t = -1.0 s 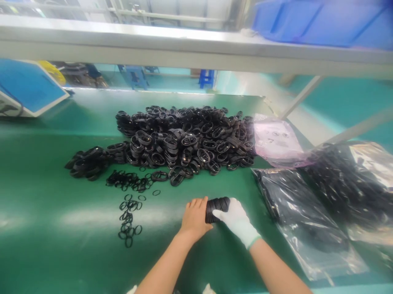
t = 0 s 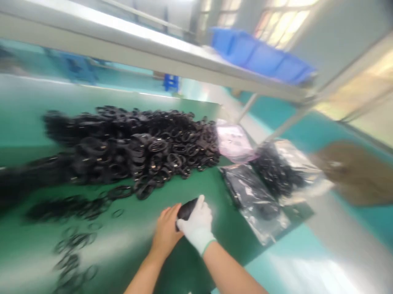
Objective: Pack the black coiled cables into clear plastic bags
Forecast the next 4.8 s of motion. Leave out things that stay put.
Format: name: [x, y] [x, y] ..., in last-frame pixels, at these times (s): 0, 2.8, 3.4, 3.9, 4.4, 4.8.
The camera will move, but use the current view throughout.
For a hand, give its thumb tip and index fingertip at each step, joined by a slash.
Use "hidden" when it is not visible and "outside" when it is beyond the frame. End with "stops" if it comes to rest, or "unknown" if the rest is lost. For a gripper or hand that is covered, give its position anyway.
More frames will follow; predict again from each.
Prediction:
stack of black coiled cables: [186, 213] [264, 239] [269, 237] [266, 229] [264, 222] [266, 210]
clear plastic bag filled with cables: [254, 200] [259, 198] [260, 197] [259, 196] [261, 194] [262, 189]
left hand: [179, 229]/[181, 206] [258, 234]/[258, 240] [259, 232]/[261, 236] [255, 226]/[258, 232] [263, 226]/[267, 220] [267, 217]/[268, 203]
right hand: [181, 222]/[204, 197] [263, 236]/[268, 212] [259, 236]/[271, 214] [256, 227]/[270, 210] [265, 223]/[268, 208] [273, 218]/[267, 205]

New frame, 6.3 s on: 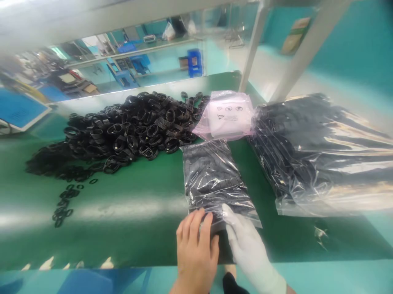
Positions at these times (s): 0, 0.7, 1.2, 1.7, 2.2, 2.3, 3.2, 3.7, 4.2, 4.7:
stack of black coiled cables: [216, 214] [225, 204] [225, 205] [224, 207] [224, 204] [223, 203] hidden hidden hidden hidden
left hand: [212, 238]/[215, 222] [227, 220]/[224, 200] [223, 220]/[222, 201] [223, 221]/[222, 204] [226, 214]/[220, 199] [226, 214]/[221, 199] [191, 239]/[193, 242] [190, 237]/[195, 243] [187, 202]/[186, 206] [194, 201]/[190, 205]
right hand: [231, 226]/[224, 208] [233, 211]/[224, 199] [234, 208]/[224, 200] [231, 210]/[224, 201] [234, 209]/[223, 199] [235, 209]/[222, 198] [214, 238]/[206, 227] [203, 235]/[197, 222] [206, 239]/[201, 224] [210, 239]/[197, 216]

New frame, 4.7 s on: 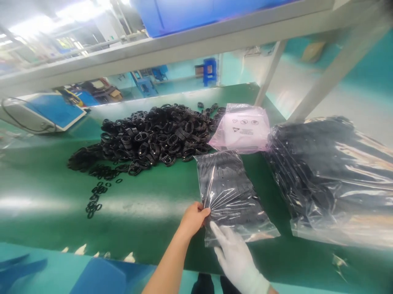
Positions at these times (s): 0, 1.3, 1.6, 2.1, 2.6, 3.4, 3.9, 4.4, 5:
clear plastic bag filled with cables: [230, 194] [228, 193] [228, 193] [227, 193] [226, 194] [227, 194] [225, 206] [222, 212] [222, 211]
left hand: [209, 208]/[205, 212] [210, 210]/[204, 208] [209, 210]/[203, 209] [208, 212]/[203, 208] [207, 208]/[202, 210] [211, 230]/[211, 247] [201, 242]/[198, 261] [202, 249]/[198, 265] [199, 252]/[194, 259]
right hand: [223, 248]/[212, 223] [221, 249]/[212, 216] [218, 249]/[212, 220] [207, 245]/[212, 213] [223, 245]/[214, 231] [231, 244]/[226, 225] [229, 267]/[223, 239] [269, 257]/[271, 258] [268, 247]/[271, 251]

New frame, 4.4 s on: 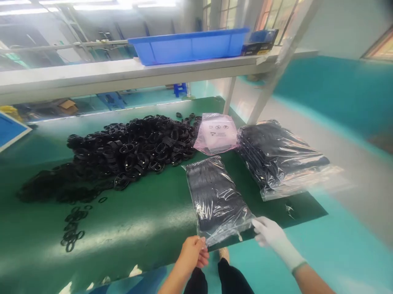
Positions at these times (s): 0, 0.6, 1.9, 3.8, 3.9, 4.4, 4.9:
left hand: [206, 234]/[205, 250] [205, 236]/[201, 246] [266, 213]/[265, 213] [270, 214]/[266, 212] stops
right hand: [254, 221]/[256, 223] [252, 214]/[255, 217] [261, 211]/[261, 213] [244, 222]/[246, 231] [244, 224]/[246, 232] [238, 234]/[238, 239] [229, 241]/[230, 245]

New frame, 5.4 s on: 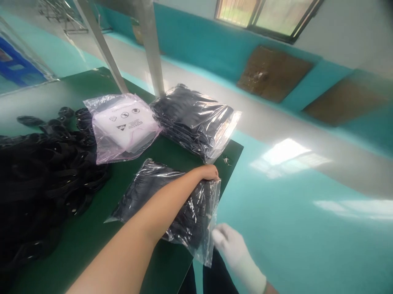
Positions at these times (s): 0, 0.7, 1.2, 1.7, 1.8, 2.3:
right hand: [215, 228]/[214, 231] [213, 184]/[216, 188] [209, 209]/[215, 213] unknown

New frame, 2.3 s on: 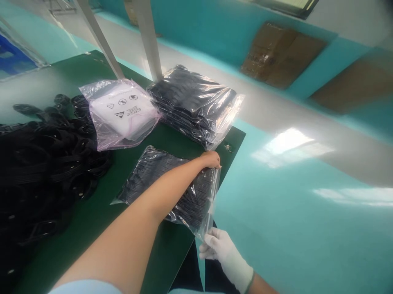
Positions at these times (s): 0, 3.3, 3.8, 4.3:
clear plastic bag filled with cables: [171, 192] [200, 99] stops
empty clear plastic bag: hidden [128, 124] [141, 144] [101, 226]
left hand: [220, 169]/[217, 167] [137, 139]/[138, 137] [135, 167]/[145, 170] outside

